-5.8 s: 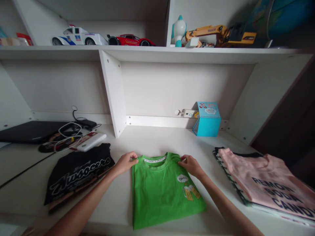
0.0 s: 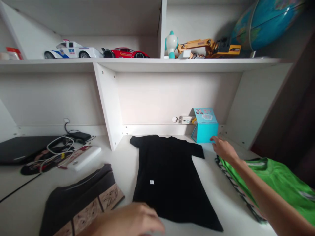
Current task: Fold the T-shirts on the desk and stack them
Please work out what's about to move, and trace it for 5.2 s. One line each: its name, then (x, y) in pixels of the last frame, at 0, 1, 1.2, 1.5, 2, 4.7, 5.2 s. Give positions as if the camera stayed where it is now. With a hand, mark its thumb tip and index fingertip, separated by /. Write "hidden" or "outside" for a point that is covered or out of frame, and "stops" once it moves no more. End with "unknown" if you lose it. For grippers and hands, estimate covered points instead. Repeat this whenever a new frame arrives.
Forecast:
black T-shirt with white lettering: (170, 180) (170, 180) (170, 180) (170, 180) (169, 170) (178, 172) (174, 176)
dark gray T-shirt with tan print: (79, 202) (75, 191) (77, 185) stops
left hand: (155, 231)/(168, 232) (106, 178)/(108, 168) (133, 163)/(132, 154) (152, 149)/(150, 144) (139, 144)/(133, 141) (154, 145)/(156, 142) (150, 150)/(152, 144)
right hand: (211, 142)/(207, 140) (177, 191)/(176, 173) (181, 177)/(181, 163) (186, 154)/(190, 148) (184, 149)/(187, 143) (183, 199)/(179, 201) (157, 153)/(154, 148)

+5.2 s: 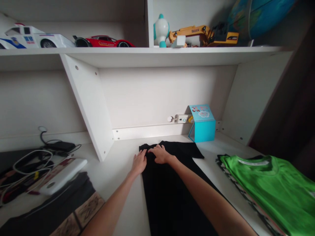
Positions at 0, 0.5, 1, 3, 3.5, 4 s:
black T-shirt with white lettering: (175, 190) (179, 186) (174, 193) (174, 198) (183, 225) (189, 228)
left hand: (145, 157)/(147, 150) (155, 161)/(151, 152) (154, 161)/(151, 152) (180, 157)/(177, 149) (196, 214)/(191, 183) outside
right hand: (153, 161)/(150, 155) (193, 152)/(195, 151) (162, 144)/(165, 142) unknown

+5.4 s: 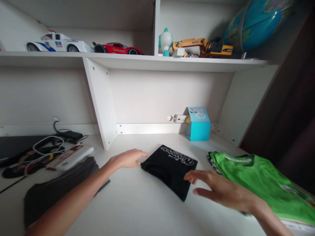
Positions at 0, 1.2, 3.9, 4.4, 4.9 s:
black T-shirt with white lettering: (170, 169) (173, 184) (247, 175) stops
dark gray T-shirt with tan print: (57, 190) (57, 190) (57, 190) (67, 198) (69, 202)
left hand: (144, 162)/(152, 158) (151, 176)/(152, 165) outside/(248, 201) (52, 184)/(52, 183) (78, 196)/(66, 204)
right hand: (194, 182)/(185, 174) (197, 181)/(196, 181) unknown

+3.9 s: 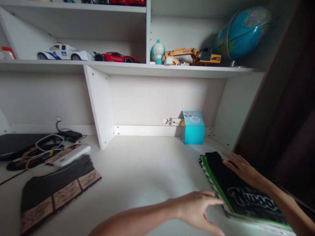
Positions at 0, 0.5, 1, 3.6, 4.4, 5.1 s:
dark gray T-shirt with tan print: (59, 190) (60, 191) (58, 190) (139, 178) (144, 172) (146, 179)
left hand: outside/(224, 200) (50, 177)/(49, 177) (69, 187)/(59, 193) (110, 210)/(117, 204) (115, 145)/(115, 142) (137, 151)/(133, 145)

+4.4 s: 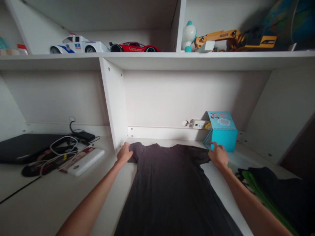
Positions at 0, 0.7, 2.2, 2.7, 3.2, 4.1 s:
dark gray T-shirt with tan print: (170, 187) (171, 195) (182, 194) (185, 195) (185, 189) (179, 199)
left hand: (131, 150)/(130, 146) (158, 159)/(151, 150) (135, 143)/(134, 144) (161, 139)/(160, 139) (164, 151)/(164, 146) (164, 158)/(163, 149)
right hand: (213, 149)/(211, 143) (180, 160)/(183, 152) (141, 235)/(138, 235) unknown

